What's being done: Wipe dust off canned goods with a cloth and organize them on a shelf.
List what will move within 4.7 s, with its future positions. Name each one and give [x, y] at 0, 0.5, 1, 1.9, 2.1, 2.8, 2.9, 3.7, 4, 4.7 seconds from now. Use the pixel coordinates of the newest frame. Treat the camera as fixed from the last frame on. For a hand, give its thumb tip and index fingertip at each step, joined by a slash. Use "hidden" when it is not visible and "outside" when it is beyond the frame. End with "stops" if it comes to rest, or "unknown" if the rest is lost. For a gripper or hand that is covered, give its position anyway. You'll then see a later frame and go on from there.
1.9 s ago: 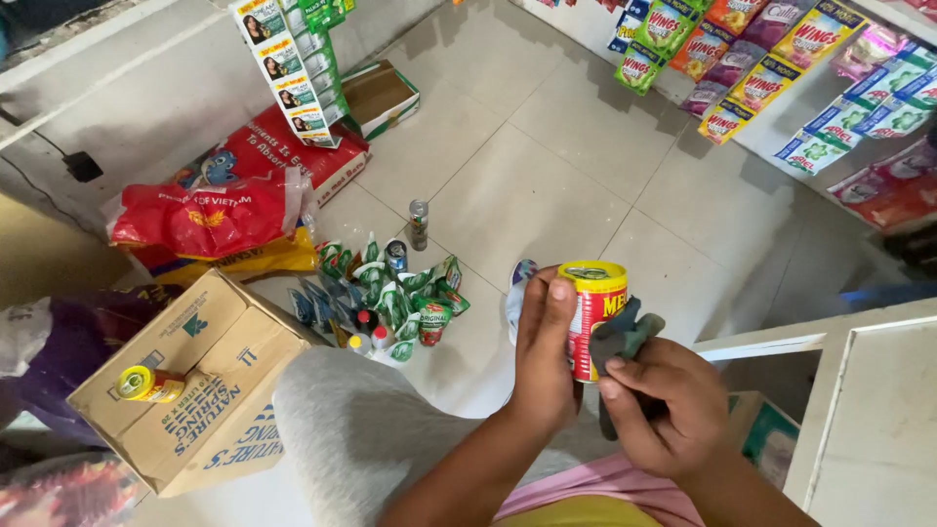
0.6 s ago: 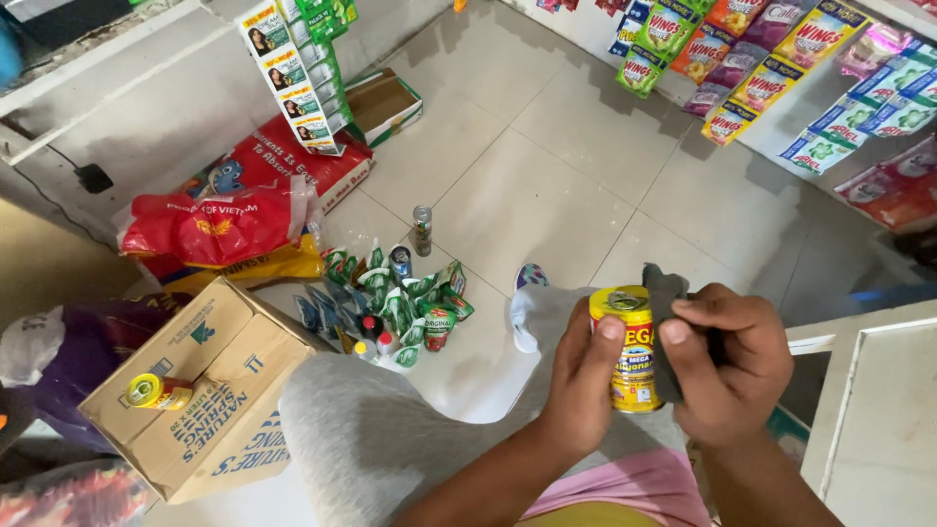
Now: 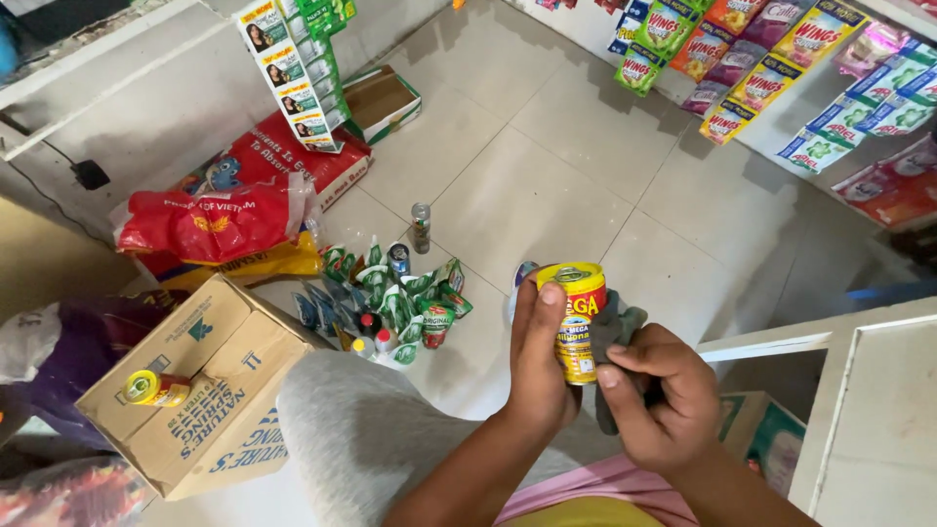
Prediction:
red and yellow Mega sardine can: [575, 321] [577, 320] [582, 327] [482, 365] [481, 359] [489, 357] [487, 356] [442, 194] [449, 110] outside
dark gray-green cloth: [616, 343] [616, 341] [624, 341] [533, 390] [530, 388] [536, 386] [534, 384] [500, 190] [505, 108] outside
left hand: [547, 287]/[575, 275] [551, 285]/[573, 277] [553, 294]/[581, 284] [502, 354]/[479, 330] [504, 351]/[477, 330] [494, 341]/[484, 320] [489, 340]/[485, 320] [427, 174]/[439, 169] [452, 110]/[440, 96] outside
right hand: [606, 373]/[619, 355] [610, 367]/[625, 351] [616, 366]/[635, 350] [518, 407]/[540, 383] [521, 400]/[545, 380] [521, 382]/[549, 364] [521, 379]/[545, 365] [511, 177]/[521, 180] [499, 93]/[514, 84] outside

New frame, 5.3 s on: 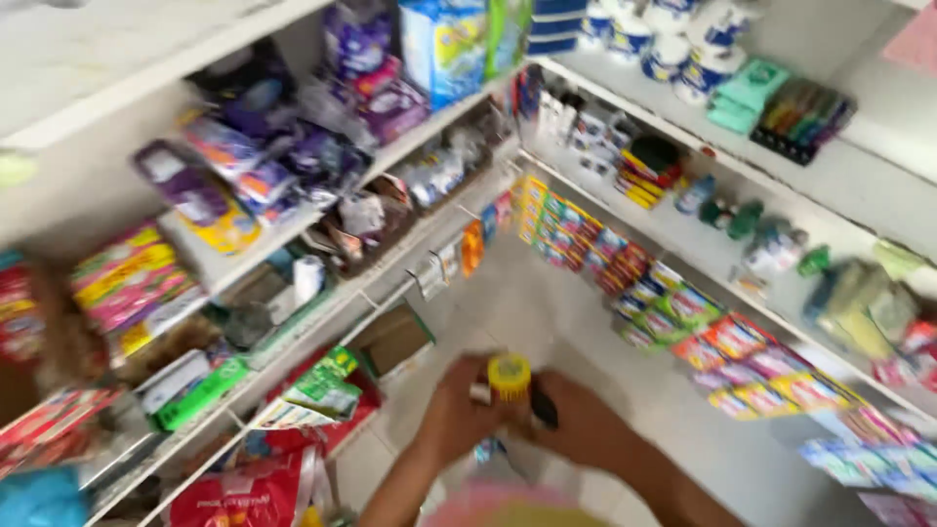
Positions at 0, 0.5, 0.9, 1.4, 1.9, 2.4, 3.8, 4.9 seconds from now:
red and yellow Mega sardine can: [509, 386] [563, 101] outside outside outside outside outside outside
dark gray-green cloth: [543, 405] [591, 147] outside outside outside outside outside outside
left hand: [515, 404]/[502, 354] [573, 126]/[550, 84] outside outside outside outside outside outside
right hand: [515, 429]/[527, 390] [569, 170]/[570, 136] outside outside outside outside outside outside

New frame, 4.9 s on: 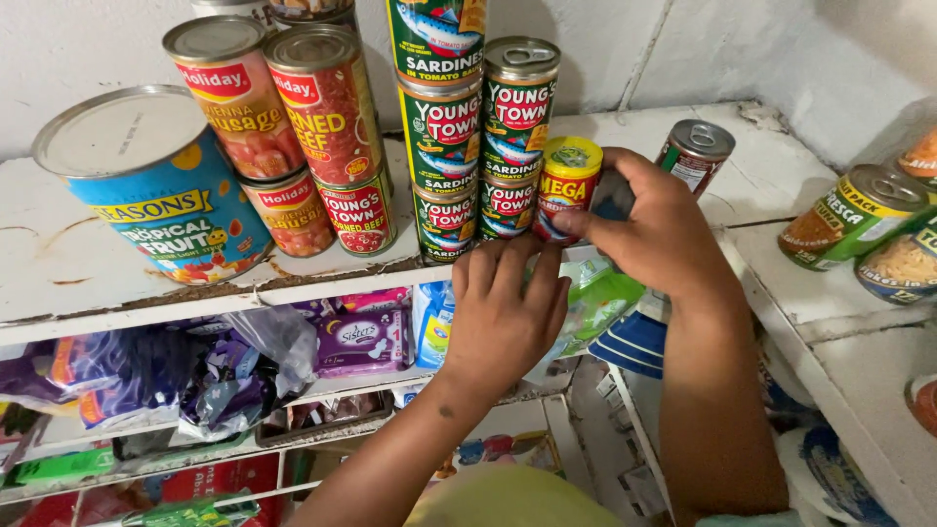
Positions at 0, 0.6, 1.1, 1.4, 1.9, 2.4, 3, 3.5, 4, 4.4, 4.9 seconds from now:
dark gray-green cloth: [612, 195] [621, 199] [697, 204] [688, 202] [664, 219] [656, 212] [652, 212] [654, 211] [655, 210] [672, 276] [465, 412]
dark red Young's Town can: [691, 160] [691, 160] [678, 171] [652, 179] [623, 185] [621, 182] [616, 183] [619, 181] [621, 179] [617, 187] [617, 187]
left hand: [563, 284]/[554, 245] [564, 284]/[557, 244] [564, 283]/[554, 243] [548, 284]/[570, 235] [541, 277]/[573, 233] [560, 241]/[575, 184] [555, 213]/[574, 152] [560, 214]/[580, 151] [564, 219]/[583, 155] [577, 314]/[559, 268] [459, 462]/[455, 381]
right hand: [559, 225]/[576, 167] [574, 227]/[590, 170] [649, 200]/[711, 153] [635, 209]/[677, 167] [614, 225]/[641, 170] [595, 226]/[628, 179] [601, 226]/[624, 178] [607, 224]/[624, 173] [606, 224]/[627, 170] [617, 261]/[654, 239] [445, 400]/[448, 389]

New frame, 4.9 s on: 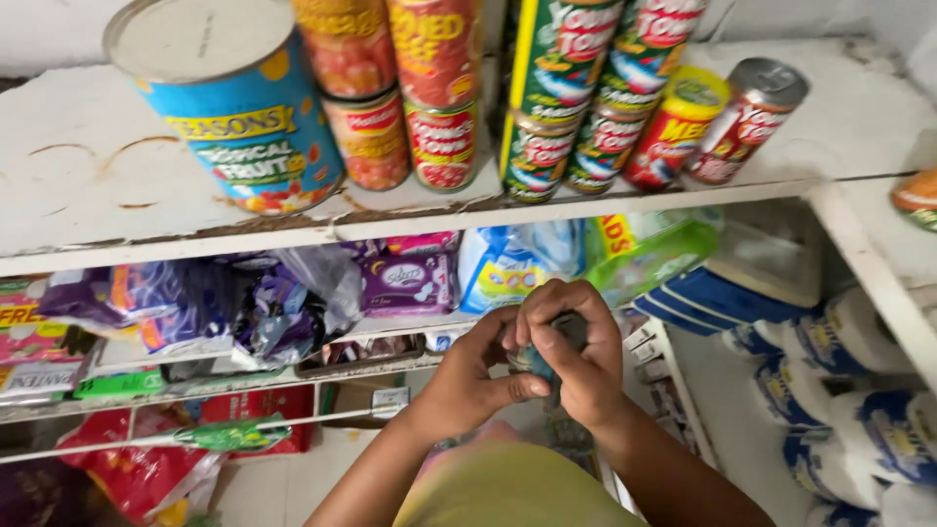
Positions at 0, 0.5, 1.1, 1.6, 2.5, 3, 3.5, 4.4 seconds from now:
dark gray-green cloth: [553, 346] [362, 457] outside outside outside outside outside outside
left hand: [541, 395]/[533, 318] [349, 459]/[326, 448] outside outside outside outside outside outside
right hand: [542, 331]/[545, 320] [375, 467]/[361, 391] outside outside outside outside outside outside

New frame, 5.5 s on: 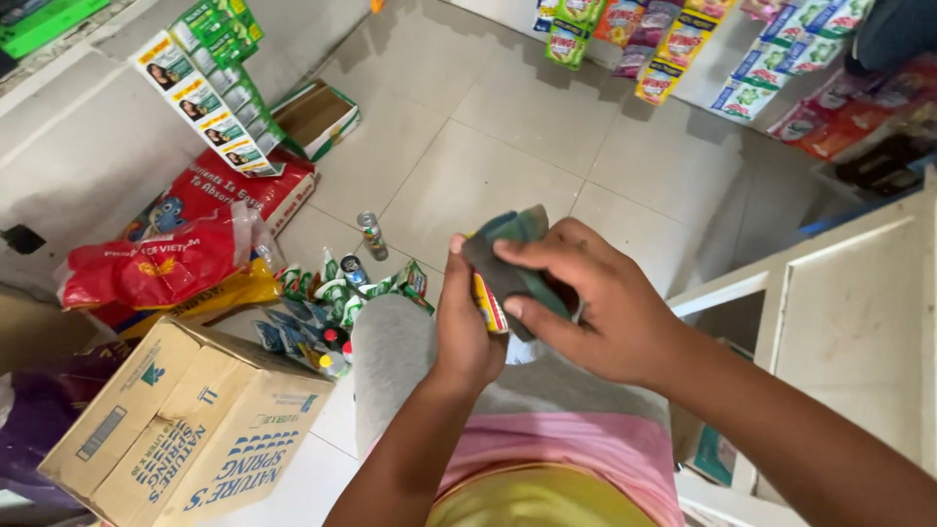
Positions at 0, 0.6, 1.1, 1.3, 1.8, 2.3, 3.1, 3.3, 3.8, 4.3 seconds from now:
dark gray-green cloth: [518, 261] [607, 344] [596, 369] [594, 378] [615, 346] [643, 357] [598, 374] [641, 337] [634, 340] [638, 368]
red and yellow Mega sardine can: [490, 297] [591, 337] [582, 371] [584, 398] [606, 403] [634, 423] [589, 364] [620, 395] [618, 379] [627, 406]
left hand: [455, 240]/[520, 231] [561, 295]/[615, 322] [537, 319]/[589, 335] [550, 327]/[609, 352] [564, 337]/[603, 328] [592, 332]/[648, 335] [541, 311]/[603, 326] [577, 322]/[632, 330] [577, 317]/[624, 335] [578, 345]/[620, 359]
right hand: [518, 312]/[504, 247] [604, 369]/[607, 322] [599, 403]/[583, 362] [600, 411]/[578, 371] [611, 369]/[604, 329] [636, 381]/[637, 343] [614, 404]/[605, 367] [641, 356]/[636, 319] [636, 356]/[632, 324] [637, 380]/[635, 350]

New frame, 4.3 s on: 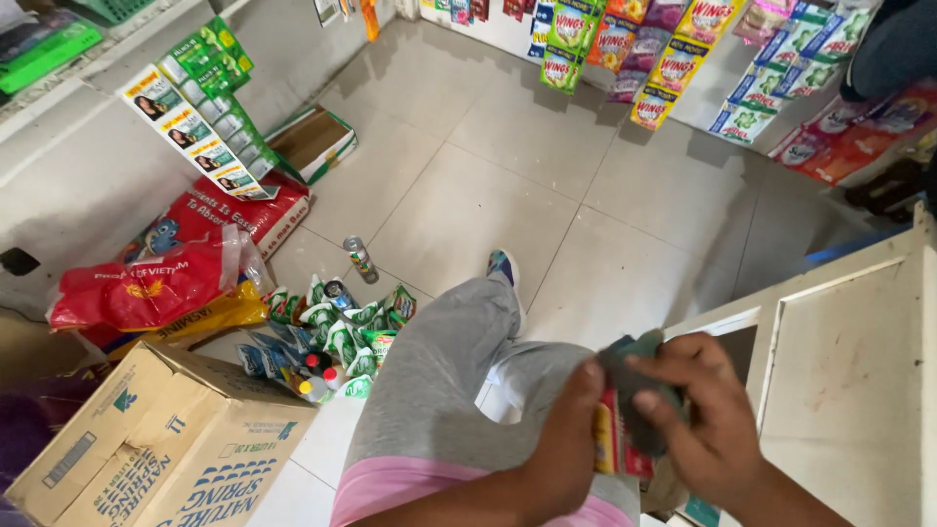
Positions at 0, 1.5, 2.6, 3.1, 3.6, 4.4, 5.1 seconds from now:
dark gray-green cloth: [641, 388] [646, 361] [622, 370] [625, 364] [636, 369] [589, 415] [589, 415]
red and yellow Mega sardine can: [619, 425] [626, 418] [601, 406] [604, 405] [617, 413] [583, 385] [587, 379]
left hand: [579, 365]/[626, 380] [591, 352]/[643, 363] [566, 347]/[623, 360] [571, 345]/[626, 357] [577, 349]/[636, 365] [547, 342]/[619, 366] [549, 332]/[613, 361]
right hand: [640, 401]/[636, 368] [647, 369]/[632, 336] [621, 386]/[613, 352] [625, 375]/[616, 345] [633, 366]/[625, 341] [592, 445]/[580, 407] [587, 455]/[578, 415]

